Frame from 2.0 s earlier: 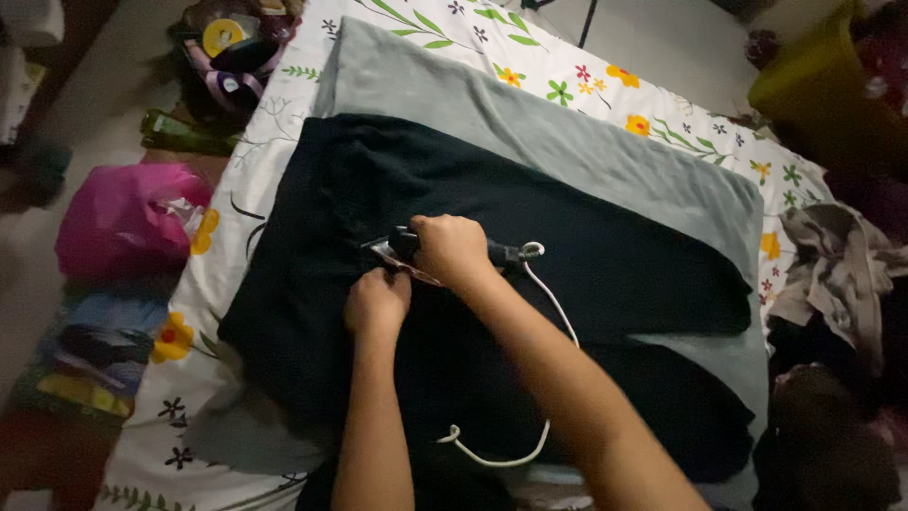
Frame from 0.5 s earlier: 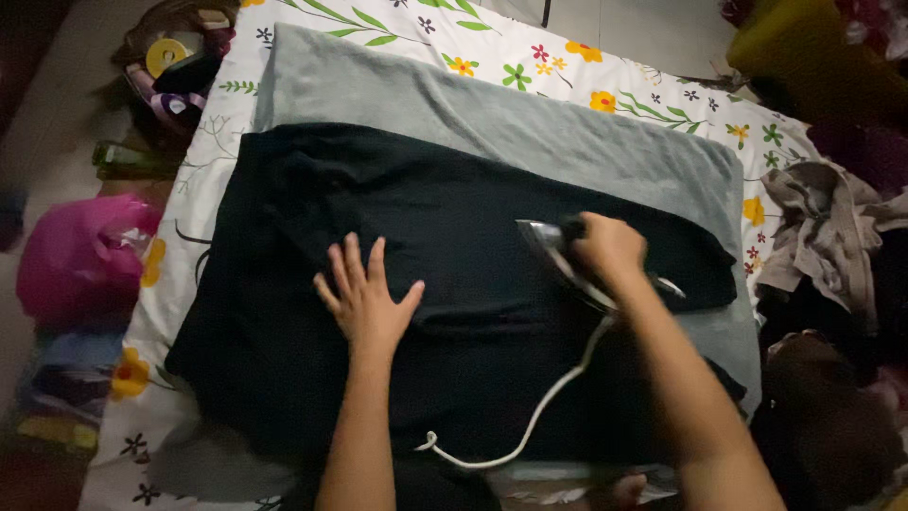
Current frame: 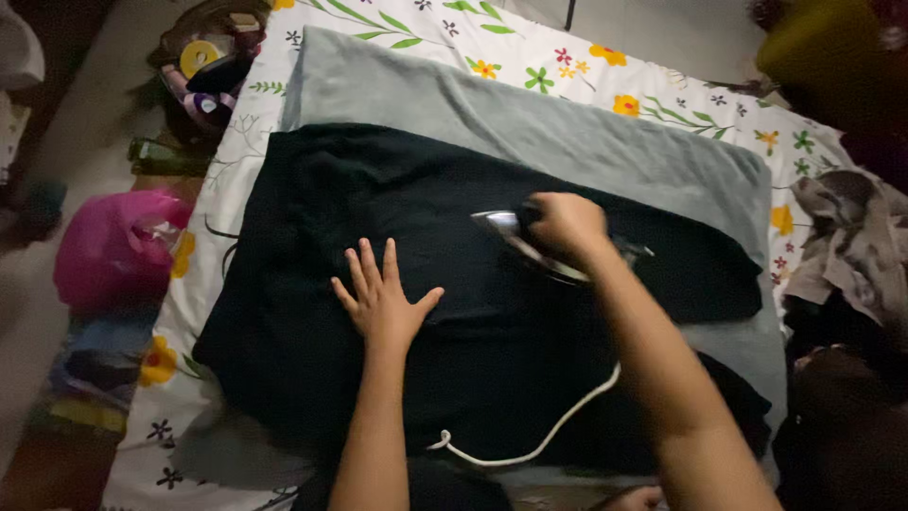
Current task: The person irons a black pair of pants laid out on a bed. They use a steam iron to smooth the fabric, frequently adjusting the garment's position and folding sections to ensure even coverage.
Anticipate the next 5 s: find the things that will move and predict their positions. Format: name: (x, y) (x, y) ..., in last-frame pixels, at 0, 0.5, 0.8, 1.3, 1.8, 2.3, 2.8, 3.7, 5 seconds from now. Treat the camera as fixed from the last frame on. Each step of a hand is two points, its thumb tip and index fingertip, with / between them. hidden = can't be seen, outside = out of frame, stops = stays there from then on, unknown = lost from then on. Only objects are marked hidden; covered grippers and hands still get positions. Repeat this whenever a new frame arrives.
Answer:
steam iron with white cord: (542, 243) (537, 271) (581, 289) (441, 253) (576, 295) (439, 287) (629, 283) (569, 221) (565, 247)
left hand: (441, 295)/(385, 239) (452, 309)/(386, 230) (452, 318)/(392, 233) (441, 298)/(362, 228) (372, 267)/(343, 250) (349, 260)/(325, 244) (433, 280)/(392, 234) (427, 281)/(379, 228) (375, 254)/(340, 219)
right hand: (539, 228)/(532, 206) (543, 274)/(530, 244) (587, 282)/(580, 250) (428, 243)/(432, 236) (578, 297)/(573, 266) (421, 286)/(424, 273) (631, 267)/(635, 240) (574, 196)/(579, 181) (569, 237)/(562, 212)

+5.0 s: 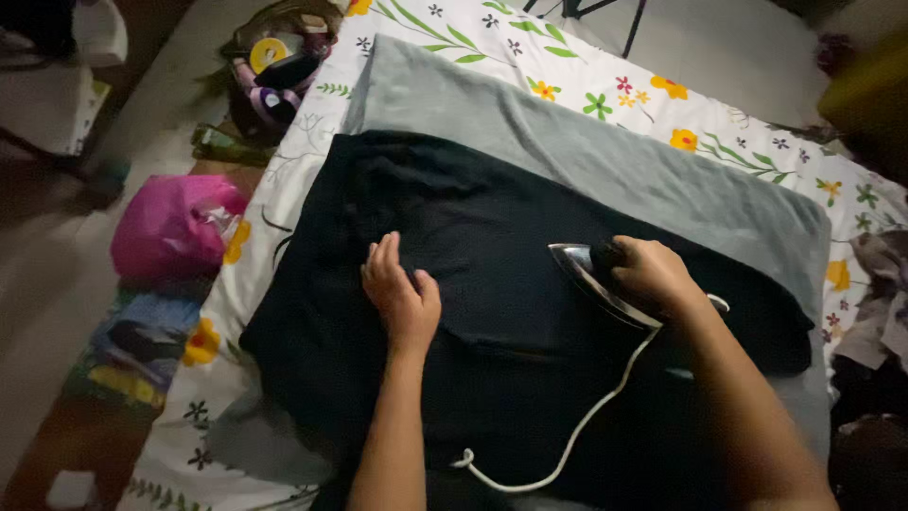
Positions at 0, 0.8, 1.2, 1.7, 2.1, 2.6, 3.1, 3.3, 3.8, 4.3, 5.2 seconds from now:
steam iron with white cord: (610, 280) (511, 273) (519, 283) (472, 271) (498, 296) (535, 288) (554, 260) (481, 229) (679, 302) (577, 294) (779, 382)
left hand: (422, 269)/(393, 231) (384, 272)/(365, 274) (392, 281)/(384, 289) (387, 277)/(382, 291) (384, 272)/(381, 287) (419, 269)/(407, 253) (466, 294)/(434, 247) (470, 302)/(426, 247) (472, 307)/(444, 253) (465, 307)/(434, 250) (592, 436)/(590, 396)
right hand: (616, 270)/(610, 243) (496, 267)/(504, 247) (518, 273)/(514, 246) (465, 266)/(463, 250) (493, 286)/(495, 272) (526, 284)/(536, 256) (554, 250)/(556, 216) (477, 209)/(476, 196) (693, 281)/(702, 256) (586, 293)/(580, 264) (831, 396)/(820, 391)

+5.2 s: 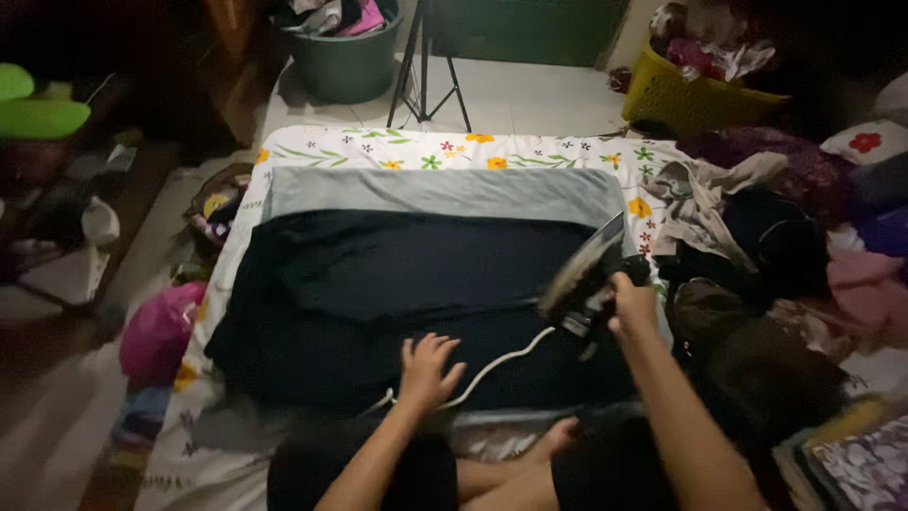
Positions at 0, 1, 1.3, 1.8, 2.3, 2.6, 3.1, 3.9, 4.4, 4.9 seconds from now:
steam iron with white cord: (590, 284) (418, 404) outside outside outside outside stops
black pants: (423, 309) (423, 309) (423, 309) (423, 309) (423, 309) (423, 309) (423, 309) (383, 334) (386, 346) (378, 344)
left hand: (461, 367)/(453, 340) outside outside outside outside outside (339, 362)/(335, 354) (441, 308)/(447, 295) (363, 274)/(368, 266) (276, 229)/(280, 223)
right hand: (614, 275)/(613, 277) (507, 303)/(499, 320) (180, 433)/(186, 437) outside outside (348, 478)/(346, 448) (594, 328)/(594, 323) (611, 258)/(615, 249) (595, 267)/(622, 243) (593, 262)/(599, 255)

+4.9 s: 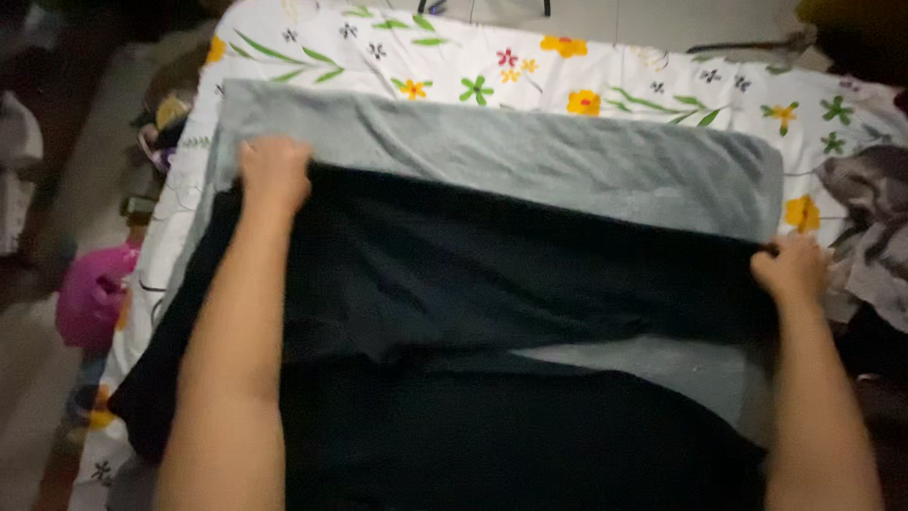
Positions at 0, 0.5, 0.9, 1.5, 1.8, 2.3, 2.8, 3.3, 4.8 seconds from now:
black pants: (433, 348) (441, 332) (430, 335) (463, 326) (481, 334) (475, 349) (477, 353) (464, 393) (512, 349)
left hand: (296, 169)/(303, 158) (351, 239)/(352, 212) (393, 329)/(396, 313) (321, 451)/(311, 389) (264, 435)/(265, 392) (247, 424)/(247, 404) (249, 422)/(245, 402) (169, 481)/(164, 457) (207, 285)/(181, 279)
right hand: (762, 257)/(773, 246) (727, 322)/(749, 300) (730, 403)/(750, 390) (731, 440)/(735, 437) (780, 443)/(769, 447) (811, 458)/(798, 450) (808, 475)/(837, 449) outside (874, 391)/(889, 389)

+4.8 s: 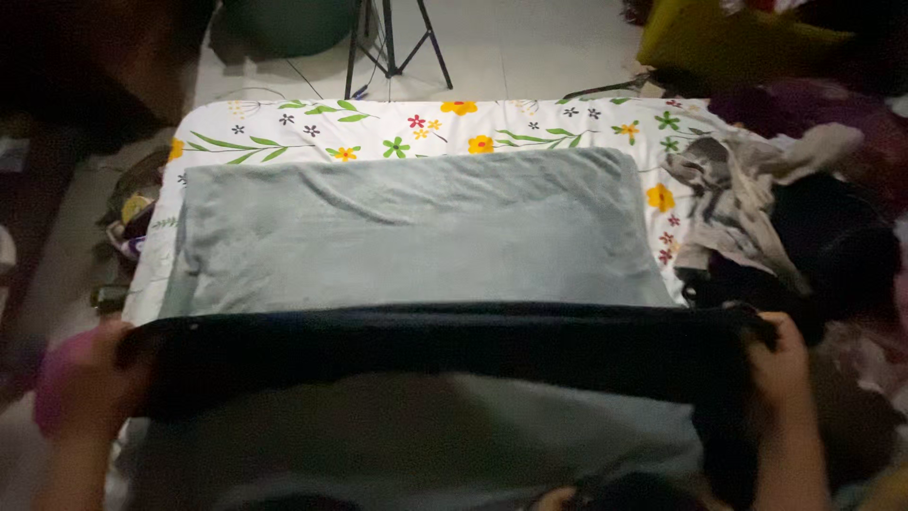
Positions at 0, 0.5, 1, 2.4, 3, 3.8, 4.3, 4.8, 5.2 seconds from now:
black pants: (440, 345) (406, 411) (392, 422) (379, 416) (396, 410) (396, 410) (373, 410) (394, 413) (386, 412)
left hand: (157, 338)/(132, 338) (311, 366)/(291, 341) (437, 469)/(441, 438) (468, 341)/(476, 320) (460, 321)/(469, 297) (477, 444)/(470, 395) (219, 358)/(217, 329) (216, 357)/(203, 343) (193, 361)/(181, 338)
right hand: (738, 326)/(748, 322) (643, 345)/(680, 324) (637, 357)/(656, 348) (644, 348)/(641, 321) (657, 332)/(664, 302) (612, 353)/(621, 320) (399, 396)/(395, 357) (376, 393)/(372, 357) (378, 393)/(373, 357)

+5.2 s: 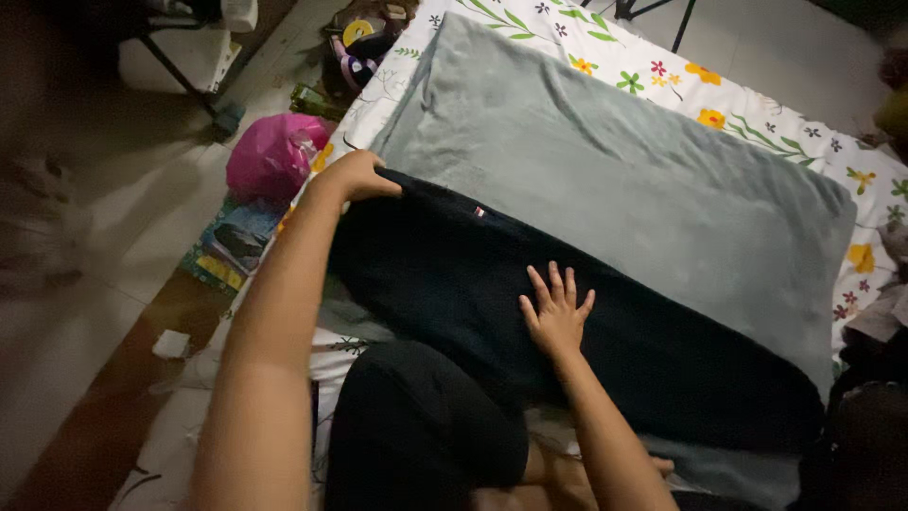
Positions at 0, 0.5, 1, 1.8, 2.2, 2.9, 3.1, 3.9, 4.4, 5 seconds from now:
black pants: (546, 315) (544, 330) (545, 325) (547, 316) (549, 326) (554, 321) (556, 327) (566, 335) (551, 314) (531, 306)
left hand: (396, 197)/(384, 175) (364, 235)/(378, 221) (369, 207)/(385, 187) (382, 209)/(363, 165) (351, 237)/(316, 219) (346, 232)/(334, 221) (349, 217)/(334, 203) (371, 254)/(371, 207) (485, 362)/(485, 361) (513, 389)/(500, 368)
right hand: (522, 301)/(533, 269) (505, 257)/(507, 251) (505, 258)/(509, 251) (496, 287)/(494, 276) (454, 364)/(462, 364) (489, 357)/(490, 371) (475, 366)/(487, 372) (485, 400)/(484, 399) (680, 435)/(683, 423) (779, 407)/(802, 399)

